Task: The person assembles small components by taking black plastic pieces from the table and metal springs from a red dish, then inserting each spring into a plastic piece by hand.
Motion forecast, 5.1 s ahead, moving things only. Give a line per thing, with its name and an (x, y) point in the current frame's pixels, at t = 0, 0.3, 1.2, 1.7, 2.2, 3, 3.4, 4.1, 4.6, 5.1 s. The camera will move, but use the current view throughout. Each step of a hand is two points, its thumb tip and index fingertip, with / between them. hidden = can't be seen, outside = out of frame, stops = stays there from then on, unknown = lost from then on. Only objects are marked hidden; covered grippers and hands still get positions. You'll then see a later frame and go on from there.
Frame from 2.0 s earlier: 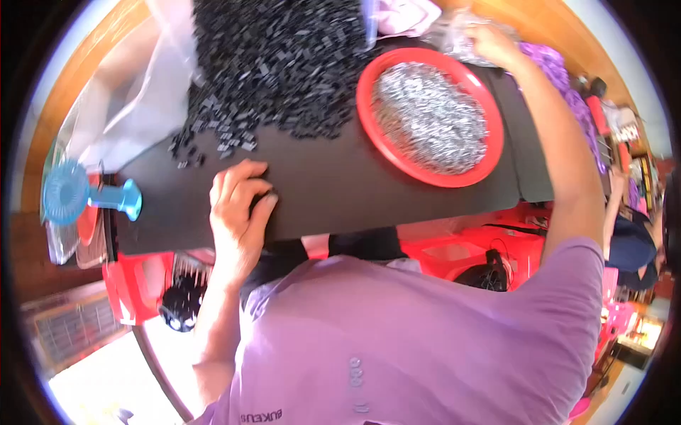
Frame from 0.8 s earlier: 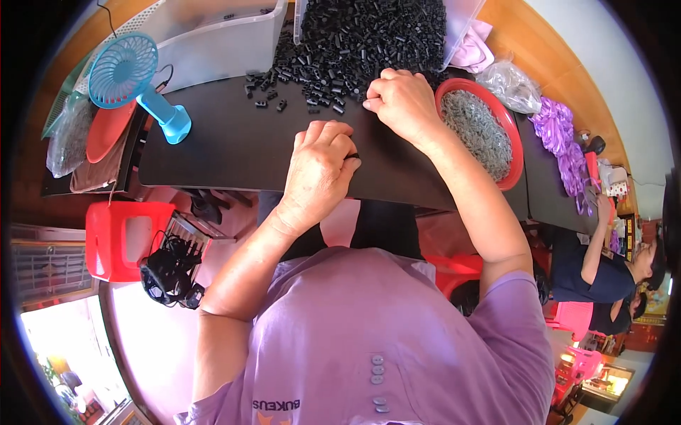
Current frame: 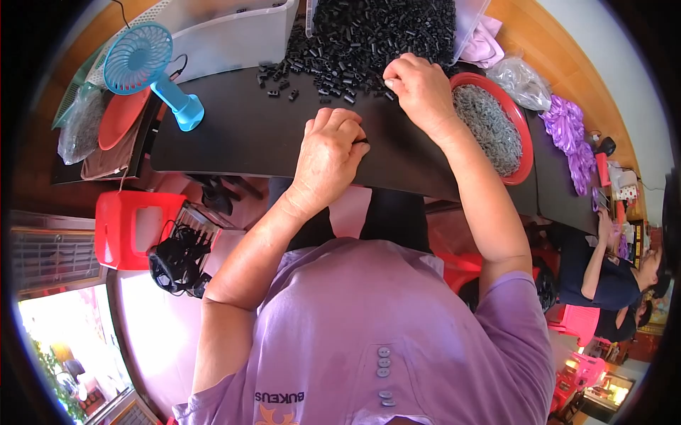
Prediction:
small black plastic barrel: (364, 141) (365, 142) (365, 93) (368, 94) (367, 99) stops
small black plastic plunger: hidden hidden (380, 82) (369, 87) (367, 92) stops
left hand: (362, 148)/(359, 141) (362, 149)/(360, 143) (362, 95)/(364, 94) (366, 98)/(368, 98) (364, 100)/(366, 98) (362, 105)/(362, 103) (364, 103)/(365, 101) (359, 97)/(364, 100) (365, 101)/(371, 103) (360, 101)/(370, 102)
right hand: (390, 83)/(390, 82) (381, 92)/(380, 89) (383, 79)/(373, 75) (375, 85)/(369, 80) (373, 89)/(369, 83) (371, 93)/(368, 88) (374, 91)/(370, 87) (370, 110)/(363, 89) (378, 108)/(371, 89) (376, 111)/(369, 89)

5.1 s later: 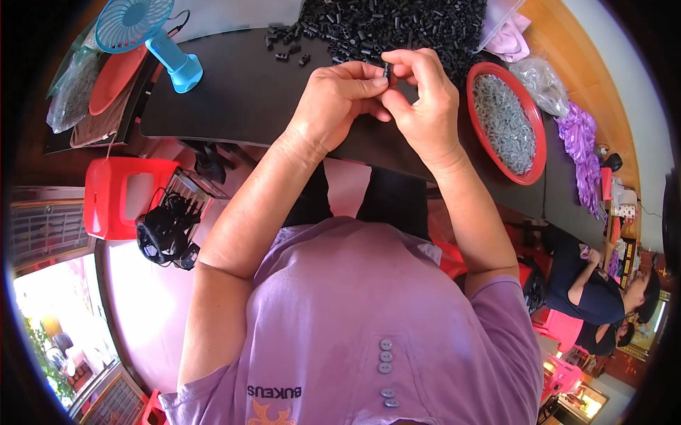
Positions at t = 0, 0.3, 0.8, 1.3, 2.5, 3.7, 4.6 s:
small black plastic barrel: (387, 75) (388, 77) (389, 76) (389, 80) (392, 90) (394, 93) (396, 80)
small black plastic plunger: (387, 67) (388, 69) (389, 68) (390, 73) (393, 83) (397, 87) (396, 73)
left hand: (378, 75)/(389, 78) (379, 76)/(389, 80) (381, 75)/(389, 80) (381, 77)/(389, 83) (388, 87)/(392, 92) (383, 84)/(393, 92) (375, 73)/(389, 90)
right hand: (394, 87)/(390, 63) (402, 84)/(392, 63) (394, 90)/(393, 68) (390, 92)/(393, 69) (392, 97)/(401, 86) (390, 96)/(403, 83) (387, 80)/(397, 64)

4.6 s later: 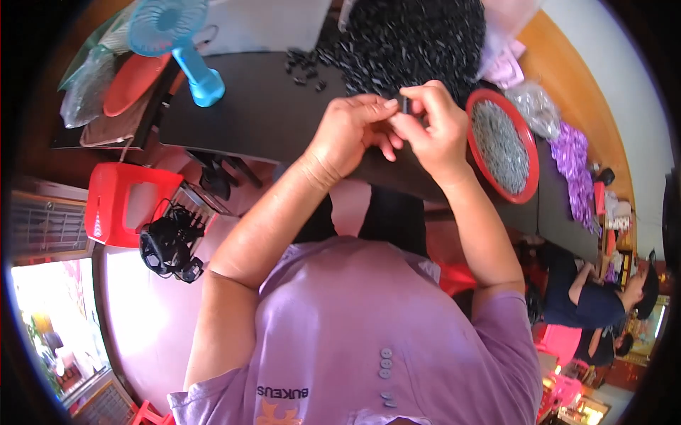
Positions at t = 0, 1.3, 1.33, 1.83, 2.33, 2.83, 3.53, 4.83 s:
small black plastic barrel: hidden hidden hidden hidden hidden (407, 103) (405, 104) (401, 133)
small metal spring: hidden hidden hidden (493, 130) (484, 117) (414, 99) hidden hidden
left hand: (385, 99)/(398, 115) (335, 87)/(338, 81) (340, 89)/(342, 82) (415, 110)/(421, 107) (418, 109)/(431, 101) (407, 104)/(408, 84) (404, 100)/(401, 80) (400, 137)/(404, 133)
right hand: (396, 106)/(407, 92) (485, 142)/(488, 140) (484, 142)/(487, 140) (495, 134)/(496, 128) (487, 123)/(485, 113) (421, 97)/(419, 88) (412, 110)/(415, 86) (447, 117)/(445, 109)

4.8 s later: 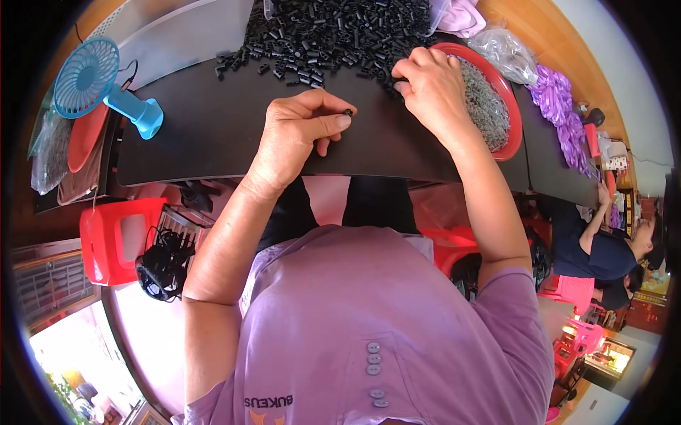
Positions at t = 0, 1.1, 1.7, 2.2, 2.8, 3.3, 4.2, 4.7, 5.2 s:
small black plastic barrel: (348, 114) (350, 120) (345, 110) (337, 96) (337, 99) (338, 96) (336, 94) stops
left hand: (347, 119)/(352, 113) (344, 126)/(353, 121) (343, 116)/(349, 111) (333, 98)/(339, 94) (336, 100)/(339, 103) (335, 99)/(340, 99) (329, 94)/(334, 91) (326, 93)/(336, 95) (323, 92)/(334, 95)
right hand: (404, 82)/(400, 75) (402, 87)/(400, 82) (390, 80)/(389, 77) (349, 83)/(343, 78) (353, 89)/(333, 87) (345, 87)/(335, 77) (339, 110)/(336, 85) (338, 103)/(337, 80) (340, 101)/(338, 85)

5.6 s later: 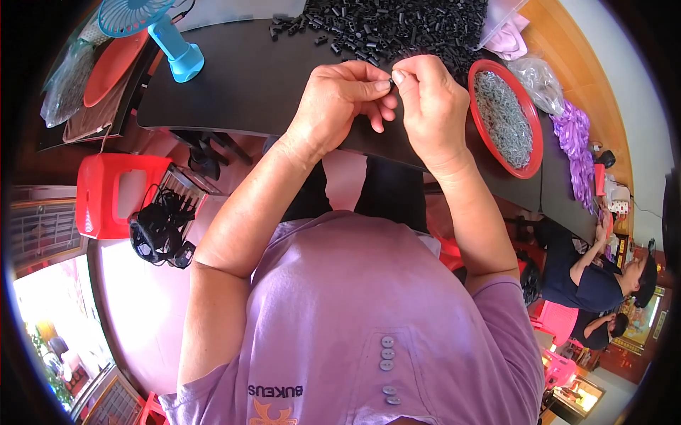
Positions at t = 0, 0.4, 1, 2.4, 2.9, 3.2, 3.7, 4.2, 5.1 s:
small black plastic barrel: (390, 82) (390, 81) (391, 79) (398, 93) (403, 90) (402, 86) hidden hidden hidden
left hand: (384, 78)/(391, 83) (381, 76)/(391, 84) (379, 73)/(389, 80) (389, 83)/(394, 90) (387, 79)/(394, 87) (384, 76)/(392, 85) (375, 75)/(382, 80) (304, 40)/(297, 34) (429, 91)/(434, 85)
right hand: (399, 74)/(402, 73) (399, 75)/(404, 72) (384, 92)/(397, 71) (398, 96)/(410, 88) (401, 95)/(413, 84) (394, 89)/(410, 77) outside (491, 112)/(495, 109) (486, 111)/(494, 111)

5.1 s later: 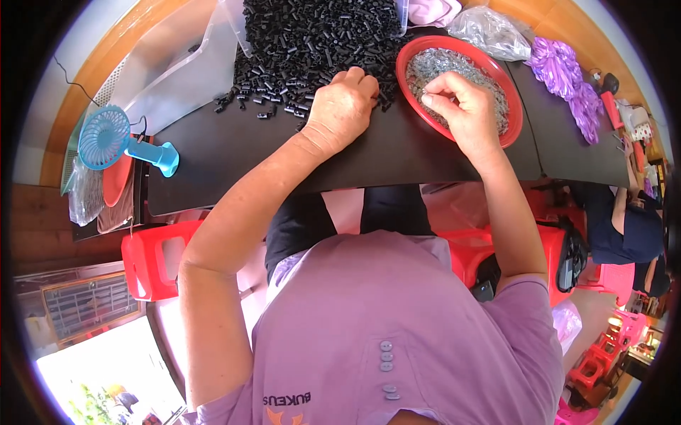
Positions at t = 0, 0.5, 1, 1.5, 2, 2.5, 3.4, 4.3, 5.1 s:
small black plastic barrel: hidden (373, 102) (341, 103) (320, 105) (319, 115) (322, 113) hidden (314, 120) (321, 117)
small metal spring: (425, 95) (392, 101) (358, 136) (347, 127) (336, 119) (324, 110) hidden hidden hidden
left hand: (370, 101)/(371, 94) (365, 106)/(370, 101) (329, 104)/(337, 100) (307, 105)/(323, 98) (308, 115)/(321, 110) (312, 112)/(323, 108) (325, 122)/(330, 105) (305, 118)/(321, 110) (313, 118)/(321, 105)
right hand: (426, 96)/(434, 92) (398, 102)/(405, 100) (353, 105)/(355, 101) (367, 139)/(366, 131) (378, 131)/(373, 126) (336, 105)/(331, 100) (332, 119)/(331, 116) (392, 107)/(390, 106) (329, 96)/(324, 91)

